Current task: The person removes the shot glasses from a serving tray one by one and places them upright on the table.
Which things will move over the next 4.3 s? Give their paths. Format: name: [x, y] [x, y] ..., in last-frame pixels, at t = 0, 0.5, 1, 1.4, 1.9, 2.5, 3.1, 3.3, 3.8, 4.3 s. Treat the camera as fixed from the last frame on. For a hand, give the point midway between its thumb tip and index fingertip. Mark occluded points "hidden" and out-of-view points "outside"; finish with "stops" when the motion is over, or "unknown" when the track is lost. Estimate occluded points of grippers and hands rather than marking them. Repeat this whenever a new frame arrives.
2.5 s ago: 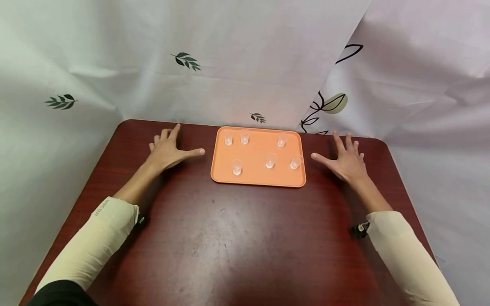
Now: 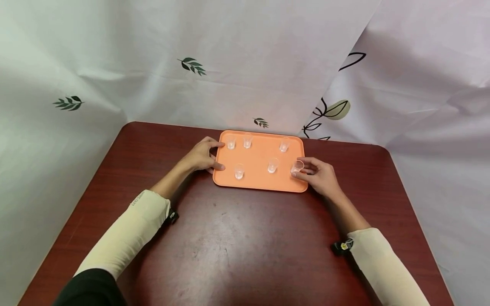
clear shot glass: [296, 168] [296, 169] [298, 166] [305, 158] [312, 147] [313, 144] stops
right hand: [293, 167] [293, 167] [294, 165] [300, 156] [308, 145] [311, 139] [311, 139] [311, 139] [312, 140] [315, 145]

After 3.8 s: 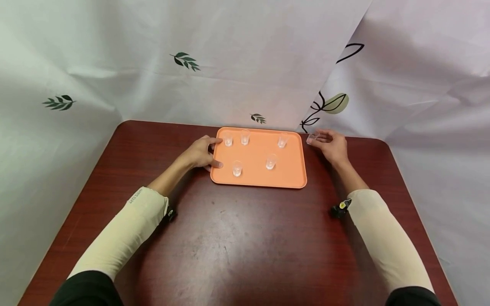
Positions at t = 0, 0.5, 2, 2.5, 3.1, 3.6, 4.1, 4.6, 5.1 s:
clear shot glass: [282, 142] [282, 142] [282, 142] [283, 140] [284, 143] [287, 147] [296, 150] [309, 147] [319, 147]
right hand: [311, 135] [313, 140] [290, 143] [280, 138] [279, 141] [283, 145] [293, 146] [306, 143] [319, 142]

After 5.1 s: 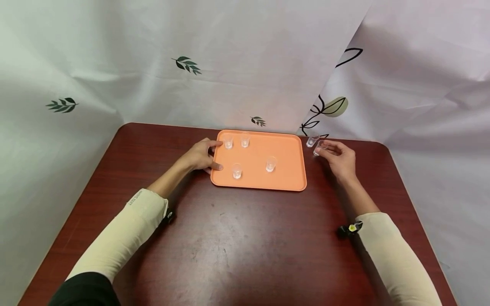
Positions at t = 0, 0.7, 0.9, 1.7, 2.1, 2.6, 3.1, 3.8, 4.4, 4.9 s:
clear shot glass: [318, 150] [326, 145] stops
right hand: [319, 145] [326, 140] [327, 139] [330, 144] [331, 148] [321, 150] [303, 151] [283, 159] [272, 163] [269, 163]

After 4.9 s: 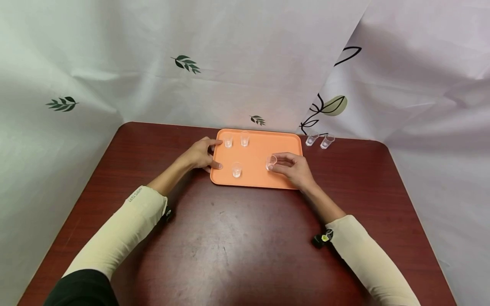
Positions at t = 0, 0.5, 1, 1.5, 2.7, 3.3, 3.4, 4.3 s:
clear shot glass: [271, 162] [274, 164] [283, 164] [297, 164] [328, 155] [337, 151] [338, 150] [342, 145]
right hand: [269, 162] [270, 163] [279, 161] [295, 160] [329, 151] [339, 149] [340, 147] [342, 143]

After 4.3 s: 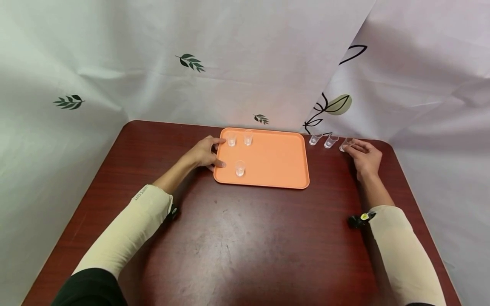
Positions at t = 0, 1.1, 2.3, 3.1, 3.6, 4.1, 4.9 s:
right hand: [347, 142] [346, 150] [313, 150] [290, 154] [278, 157] [265, 161] [249, 168]

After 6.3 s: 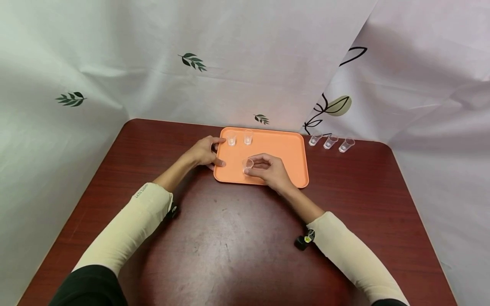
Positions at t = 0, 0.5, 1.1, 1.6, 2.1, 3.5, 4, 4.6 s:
clear shot glass: [248, 167] [264, 166] [281, 164] [300, 160] [315, 158] [346, 156] stops
right hand: [242, 166] [260, 163] [278, 161] [298, 156] [314, 155] [347, 152] [349, 153] [351, 160]

